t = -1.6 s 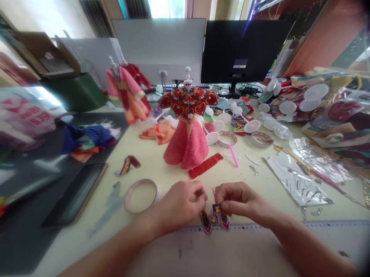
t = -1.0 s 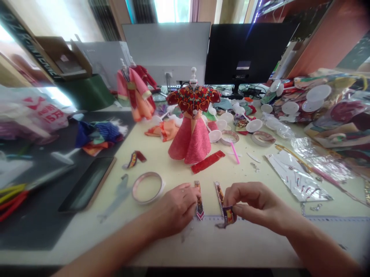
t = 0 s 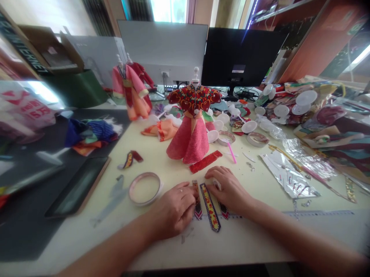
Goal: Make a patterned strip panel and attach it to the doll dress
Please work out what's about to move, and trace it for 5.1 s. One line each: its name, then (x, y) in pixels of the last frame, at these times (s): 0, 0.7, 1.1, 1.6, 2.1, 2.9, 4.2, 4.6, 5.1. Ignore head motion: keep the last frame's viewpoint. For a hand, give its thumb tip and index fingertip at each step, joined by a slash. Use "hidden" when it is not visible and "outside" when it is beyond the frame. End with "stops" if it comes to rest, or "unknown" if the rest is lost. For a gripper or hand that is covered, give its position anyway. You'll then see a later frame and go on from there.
left hand: (193, 207)/(199, 209) (194, 232)/(196, 229) (193, 233)/(195, 230) (193, 232)/(195, 230) (193, 232)/(196, 229) (191, 230)/(193, 230) (189, 209)/(194, 211) (217, 219)/(215, 229) (210, 196)/(217, 202)
right hand: (211, 183)/(206, 182) (213, 218)/(202, 214) (213, 219)/(201, 214) (214, 219)/(202, 214) (213, 223)/(203, 216) (213, 227)/(205, 220) unknown

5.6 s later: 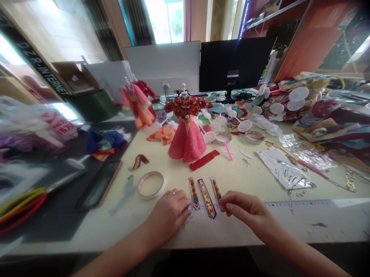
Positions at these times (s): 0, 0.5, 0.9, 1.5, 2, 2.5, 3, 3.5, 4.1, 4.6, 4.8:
left hand: (190, 209)/(191, 209) (196, 199)/(195, 205) (200, 173)/(198, 178) (197, 186)/(196, 189) (194, 186)/(195, 188) (186, 211)/(188, 216) (180, 241)/(188, 238) (180, 240)/(188, 237) stops
right hand: (226, 204)/(220, 207) (227, 201)/(222, 203) (207, 228)/(197, 223) (199, 228)/(194, 230) (202, 215)/(196, 220) (196, 216)/(194, 224) (198, 218)/(196, 226) (196, 217)/(199, 226) (200, 219)/(204, 228) (199, 220)/(199, 229) (203, 221)/(201, 229)

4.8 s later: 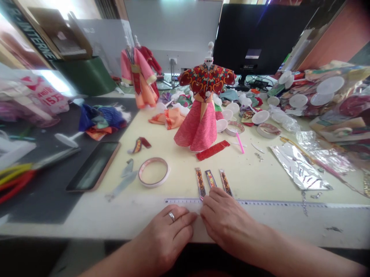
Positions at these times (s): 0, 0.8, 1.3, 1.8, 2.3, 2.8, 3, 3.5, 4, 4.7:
left hand: (186, 232)/(194, 230) (189, 230)/(197, 232) (189, 230)/(199, 232) (186, 230)/(196, 234) (185, 229)/(193, 237) (178, 226)/(176, 237) (173, 221)/(172, 233) (156, 214)/(146, 232) (211, 197)/(208, 206) (227, 169)/(222, 175)
right hand: (210, 215)/(207, 222) (261, 177)/(255, 181) (265, 222)/(250, 204) (267, 178)/(259, 169) (261, 200)/(249, 190) (261, 217)/(248, 206) (249, 233)/(234, 225) (234, 236)/(222, 232) (217, 208)/(213, 205) (232, 171)/(235, 187)

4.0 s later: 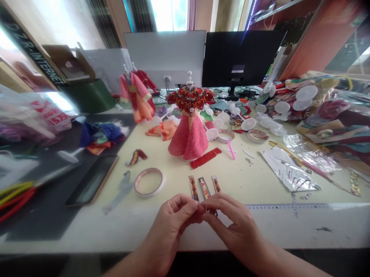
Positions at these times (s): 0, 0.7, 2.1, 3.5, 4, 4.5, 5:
left hand: (199, 202)/(197, 212) (212, 175)/(209, 181) (206, 171)/(206, 174) (207, 184)/(206, 192) stops
right hand: (205, 213)/(201, 210) (216, 176)/(221, 191) (234, 146)/(235, 155) (237, 142)/(238, 142) (241, 150)/(241, 154) (238, 145)/(241, 144) (228, 132)/(230, 131)

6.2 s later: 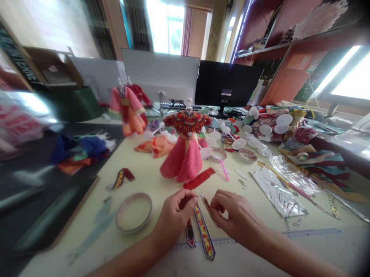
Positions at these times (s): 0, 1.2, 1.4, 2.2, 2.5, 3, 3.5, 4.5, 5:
narrow patterned strip with pink chevron tip: (209, 209) (207, 206) (207, 207) (206, 200) (207, 202) (207, 204) (207, 204) (206, 201) (208, 205)
left hand: (199, 197)/(200, 201) (210, 197)/(207, 203) (209, 197)/(207, 203) (212, 192)/(206, 199) (212, 193)/(208, 199) (209, 195)/(209, 202) (209, 195)/(209, 202) (211, 192)/(207, 198) (210, 198)/(208, 203)
right hand: (213, 207)/(217, 214) (214, 200)/(215, 201) (214, 200)/(215, 201) (215, 193)/(212, 194) (214, 194)/(209, 195) (213, 195)/(210, 197) (214, 195)/(211, 199) (217, 183)/(217, 190) (229, 148)/(229, 150)

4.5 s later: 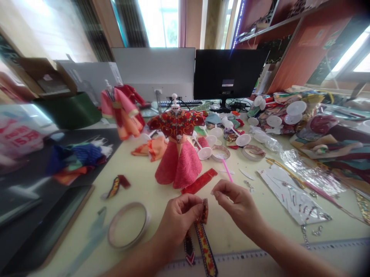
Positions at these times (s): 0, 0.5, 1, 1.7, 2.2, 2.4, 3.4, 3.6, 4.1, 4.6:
narrow patterned strip with pink chevron tip: (204, 212) (204, 220) (200, 222) (208, 234) (214, 244) (214, 245) (207, 219) (206, 216) stops
left hand: (208, 202)/(206, 208) (207, 211)/(206, 215) (206, 210)/(205, 216) (203, 207)/(204, 208) (206, 226)/(210, 232) (210, 245)/(213, 243) (208, 253)/(204, 233) (205, 251)/(203, 234) (204, 248)/(205, 229) (205, 249)/(205, 230)
right hand: (216, 191)/(216, 199) (231, 146)/(231, 148) (219, 154)/(221, 159) (212, 232)/(207, 231) (216, 233)/(211, 232) (217, 233)/(215, 234) (216, 238)/(211, 242) (215, 237)/(210, 241) stops

